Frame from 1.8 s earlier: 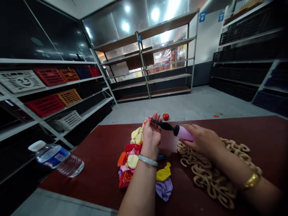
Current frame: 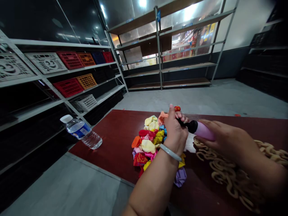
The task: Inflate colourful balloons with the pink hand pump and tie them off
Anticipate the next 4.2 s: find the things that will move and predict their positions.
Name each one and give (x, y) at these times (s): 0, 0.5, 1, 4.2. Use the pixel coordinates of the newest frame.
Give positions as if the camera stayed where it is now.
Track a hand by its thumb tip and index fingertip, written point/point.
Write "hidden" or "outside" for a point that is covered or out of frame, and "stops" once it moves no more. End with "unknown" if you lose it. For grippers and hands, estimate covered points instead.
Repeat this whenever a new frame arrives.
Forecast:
pink hand pump: (204, 131) (210, 130) (219, 131) (213, 130)
peach balloon: (162, 118) (150, 115) (154, 116) (148, 109)
left hand: (169, 104)/(177, 117) (157, 99)/(162, 113) (162, 101)/(168, 114) (163, 103)/(169, 115)
right hand: (199, 136)/(199, 121) (202, 136)/(200, 121) (214, 137)/(207, 122) (205, 134)/(205, 125)

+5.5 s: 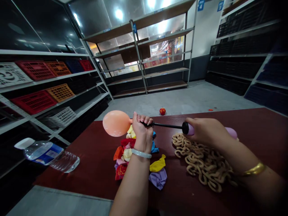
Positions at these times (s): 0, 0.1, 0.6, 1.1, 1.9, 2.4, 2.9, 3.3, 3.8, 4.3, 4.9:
pink hand pump: (191, 129) (189, 131) (187, 132) (192, 128) (192, 126) (186, 131) (187, 127) (190, 126) (184, 131) (191, 126) (187, 127)
peach balloon: (117, 123) (122, 123) (130, 123) (119, 126) (112, 123) (125, 127) (117, 124) (115, 131) (126, 125) (111, 129) (118, 127)
left hand: (135, 111)/(139, 122) (142, 112)/(146, 123) (150, 113)/(156, 124) (138, 113)/(143, 123) (135, 111)/(139, 121) (148, 113)/(155, 125) (139, 111)/(146, 122) (138, 113)/(144, 124) (150, 113)/(156, 124) (138, 111)/(143, 123) (144, 112)/(151, 123)
right hand: (187, 133)/(188, 126) (184, 134)/(185, 126) (179, 135)/(177, 124) (189, 130)/(186, 123) (187, 130)/(184, 121) (179, 133)/(181, 124) (184, 130)/(183, 122) (186, 129)/(185, 119) (178, 133)/(179, 126) (187, 129)/(186, 119) (182, 131)/(181, 120)

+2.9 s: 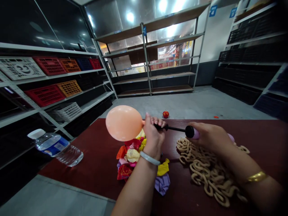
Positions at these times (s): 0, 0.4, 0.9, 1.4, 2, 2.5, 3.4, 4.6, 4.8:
pink hand pump: (195, 133) (199, 132) (191, 136) (200, 132) (195, 132) (200, 132) (205, 128) (199, 133) (196, 136)
peach balloon: (124, 123) (122, 130) (133, 125) (118, 127) (125, 125) (128, 129) (113, 122) (125, 129) (135, 123)
left hand: (146, 111)/(153, 124) (145, 113)/(151, 125) (158, 115)/(163, 126) (145, 112)/(150, 124) (152, 113)/(158, 125) (154, 114)/(160, 125) (144, 109)/(149, 123) (153, 112)/(157, 126) (166, 115)/(170, 129)
right hand: (191, 135)/(190, 127) (194, 134)/(193, 124) (184, 138)/(186, 130) (194, 134)/(194, 124) (189, 136)/(188, 125) (193, 134)/(194, 125) (198, 130)/(199, 122) (191, 135)/(192, 125) (186, 137)/(190, 129)

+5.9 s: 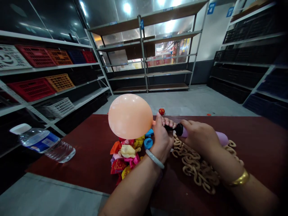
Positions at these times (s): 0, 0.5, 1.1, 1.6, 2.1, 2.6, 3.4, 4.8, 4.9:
pink hand pump: (187, 131) (195, 125) (186, 132) (202, 124) (188, 132) (198, 126) (190, 128) (197, 128) (196, 128)
peach balloon: (130, 116) (102, 120) (128, 117) (106, 118) (129, 116) (108, 123) (114, 118) (107, 118) (110, 122)
left hand: (159, 114)/(165, 125) (133, 105)/(139, 118) (158, 113)/(164, 125) (137, 106)/(141, 118) (159, 113)/(164, 125) (135, 108)/(141, 118) (143, 109)/(147, 118) (136, 106)/(142, 118) (141, 108)/(147, 119)
right hand: (179, 133)/(182, 125) (191, 127)/(190, 119) (179, 134)/(179, 125) (196, 127)/(191, 118) (180, 133)/(179, 126) (193, 127)/(190, 118) (185, 130)/(184, 122) (191, 129)/(189, 121) (189, 130)/(188, 122)

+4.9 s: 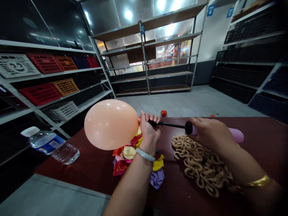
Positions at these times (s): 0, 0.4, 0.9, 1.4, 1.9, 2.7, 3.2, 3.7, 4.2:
pink hand pump: (195, 129) (189, 134) (197, 129) (254, 142) (267, 158) stops
peach balloon: (112, 124) (125, 122) (119, 118) (134, 104) (174, 95) (227, 82) (212, 95) (205, 99) (194, 101)
short tan cord tie: hidden hidden hidden hidden hidden hidden hidden (217, 157) (214, 128)
left hand: (142, 110)/(147, 121) (159, 115)/(164, 124) (148, 111)/(153, 116) (166, 111)/(165, 124) (182, 124)/(177, 125) (193, 126)/(196, 130) (189, 122)/(189, 128) (177, 116)/(176, 120) (173, 113)/(173, 116)
right hand: (190, 131)/(189, 123) (179, 137)/(175, 123) (187, 129)/(186, 119) (232, 134)/(241, 134) (172, 127)/(170, 123) (201, 120)/(200, 117) (201, 138)/(202, 142) (214, 176)/(213, 176) (221, 126)/(220, 133)

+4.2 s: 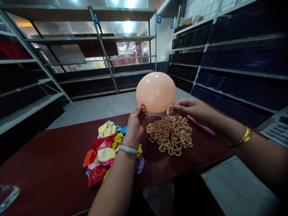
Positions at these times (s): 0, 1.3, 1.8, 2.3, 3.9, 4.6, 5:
peach balloon: (156, 92) (145, 93) (134, 88) (123, 84) (147, 92) (151, 93) (149, 97)
short tan cord tie: (170, 109) (134, 110) (140, 109) (146, 109) (136, 121) (146, 110) (146, 110)
left hand: (142, 105)/(143, 108) (139, 107)/(136, 110) unknown
right hand: (173, 107)/(174, 112) (136, 104)/(144, 112) (139, 111)/(138, 112) (148, 106)/(148, 108) (146, 123)/(136, 120) (151, 112)/(147, 112) (152, 113)/(146, 112)

